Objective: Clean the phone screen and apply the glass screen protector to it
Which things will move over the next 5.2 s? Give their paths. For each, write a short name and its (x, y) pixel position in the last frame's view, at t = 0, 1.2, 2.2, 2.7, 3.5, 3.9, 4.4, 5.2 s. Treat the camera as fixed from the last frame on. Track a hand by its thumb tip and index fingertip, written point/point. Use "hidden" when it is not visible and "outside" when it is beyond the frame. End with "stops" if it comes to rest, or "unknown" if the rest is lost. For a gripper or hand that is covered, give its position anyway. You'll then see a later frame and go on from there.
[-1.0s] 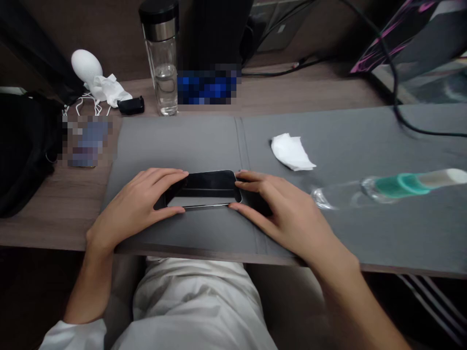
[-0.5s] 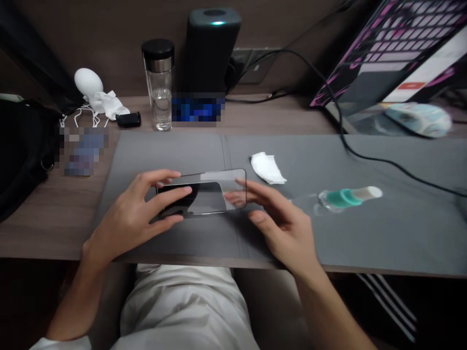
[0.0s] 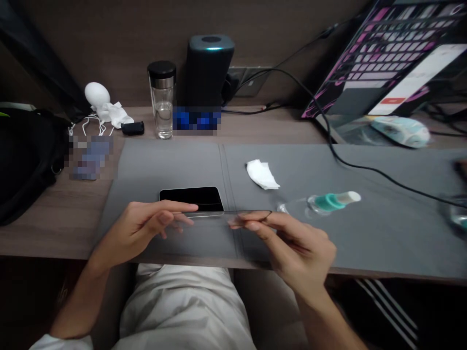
clear glass screen protector: (219, 215) (196, 200) stops
left hand: (171, 214)/(196, 210) (171, 194)/(170, 173) (175, 217)/(170, 172) (178, 214)/(176, 179) (180, 217)/(176, 189) stops
right hand: (246, 222)/(240, 222) (219, 237)/(225, 183) (217, 218)/(216, 186) (215, 215)/(214, 183) (216, 213)/(216, 186) (216, 213)/(216, 186) (218, 214)/(222, 190) (217, 215)/(219, 195)

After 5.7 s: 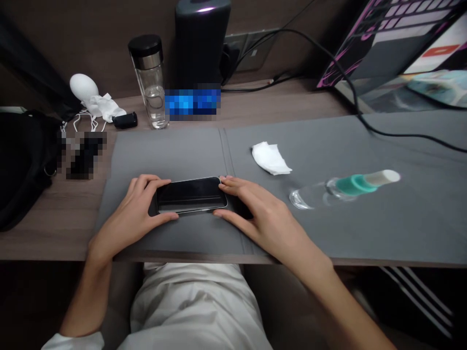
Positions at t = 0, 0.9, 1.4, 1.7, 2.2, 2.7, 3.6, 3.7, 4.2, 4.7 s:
clear glass screen protector: (191, 195) (191, 198) (191, 199) (190, 199) (190, 199) (190, 198) (190, 198) (189, 198) (186, 200) (182, 202)
left hand: (176, 213)/(171, 185) (175, 217)/(172, 185) (176, 218)/(173, 187) (176, 218)/(173, 187) (175, 218)/(171, 178) (176, 217)/(172, 179) (177, 214)/(173, 186) (177, 214)/(173, 186) (177, 218)/(174, 182) (173, 214)/(159, 160)
right hand: (217, 211)/(217, 188) (219, 210)/(219, 192) (221, 208)/(219, 194) (222, 207)/(218, 193) (222, 205)/(219, 194) (220, 206)/(219, 195) (221, 206)/(219, 195) (220, 206)/(218, 195) (219, 213)/(214, 191) (155, 231)/(157, 207)

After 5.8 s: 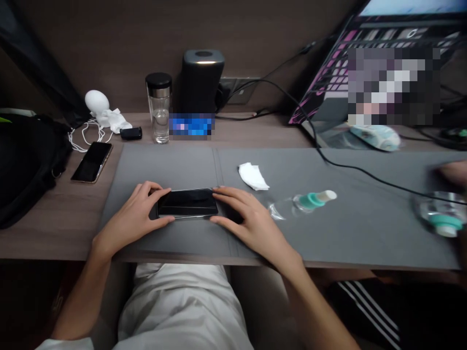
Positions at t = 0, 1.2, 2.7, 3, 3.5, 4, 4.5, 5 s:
left hand: (173, 217)/(172, 192) (172, 217)/(174, 191) (176, 217)/(175, 191) (176, 217)/(175, 191) (173, 218)/(170, 186) (174, 216)/(173, 181) stops
right hand: (213, 216)/(211, 195) (218, 214)/(212, 192) (216, 212)/(210, 189) (215, 214)/(208, 188) (202, 214)/(207, 175) (204, 217)/(206, 183) (206, 217)/(208, 186) (244, 204)/(233, 205)

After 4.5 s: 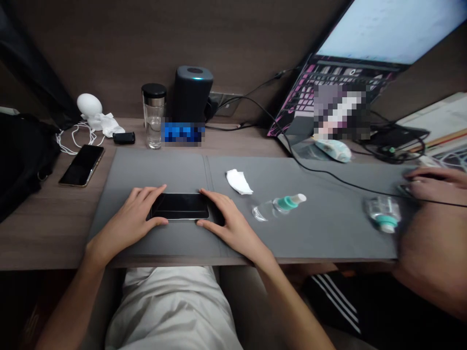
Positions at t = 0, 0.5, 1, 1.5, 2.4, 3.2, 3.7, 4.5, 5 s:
left hand: (168, 217)/(168, 185) (166, 216)/(168, 185) (165, 211)/(166, 182) (131, 173)/(140, 165) (150, 187)/(146, 170) (151, 188)/(148, 173) (152, 190)/(149, 173) stops
right hand: (198, 220)/(200, 189) (233, 206)/(223, 207) (223, 231)/(218, 227) (216, 192)/(209, 217) (254, 241)/(236, 236) (215, 176)/(207, 162) (213, 173)/(199, 174) (213, 174)/(202, 170) (211, 175)/(198, 177)

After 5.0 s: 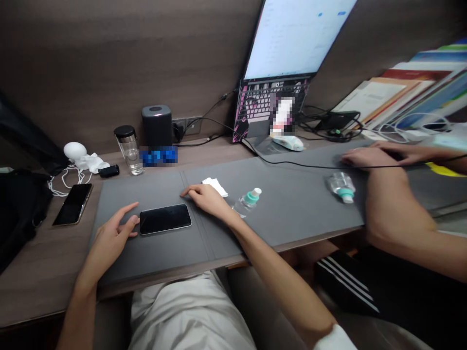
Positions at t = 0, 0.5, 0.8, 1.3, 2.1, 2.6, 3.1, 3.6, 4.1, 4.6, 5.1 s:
left hand: (139, 217)/(137, 205) (138, 216)/(136, 205) (139, 215)/(137, 204) (151, 232)/(134, 195) (150, 235)/(149, 208) (148, 237)/(149, 211) (150, 237)/(150, 211) (151, 237)/(152, 211) (153, 237)/(152, 210) (153, 235)/(151, 210) (152, 235)/(147, 217)
right hand: (191, 192)/(181, 195) (191, 189)/(184, 183) (191, 191)/(185, 190) (189, 194)/(185, 191) (186, 230)/(183, 205) (188, 227)/(183, 205) (188, 227)/(182, 205) (189, 228)/(187, 208) (187, 228)/(187, 209) (189, 225)/(190, 216) (195, 216)/(194, 224)

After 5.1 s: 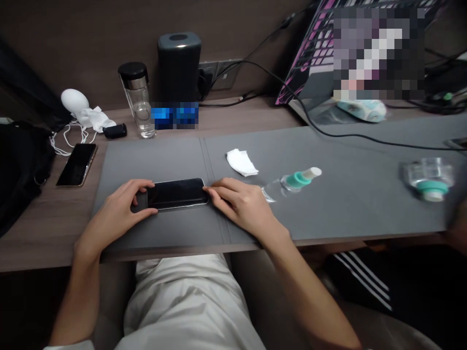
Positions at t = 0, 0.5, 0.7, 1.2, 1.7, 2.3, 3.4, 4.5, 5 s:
clear glass screen protector: (177, 193) (177, 194) (177, 195) (178, 194) (177, 193) (178, 195) (183, 198) (189, 198) (188, 204)
left hand: (156, 208)/(152, 187) (153, 207)/(152, 184) (152, 209)/(156, 183) (152, 209)/(162, 185) (151, 207)/(161, 184) (157, 210)/(159, 180) (159, 205)/(159, 195) (153, 201)/(159, 199) (149, 204)/(165, 203)
right hand: (210, 192)/(206, 200) (210, 192)/(206, 199) (211, 192)/(205, 198) (211, 191)/(207, 196) (206, 196)/(205, 190) (201, 205)/(205, 190) (220, 194)/(217, 198) (217, 197)/(209, 209) (221, 199)/(212, 199)

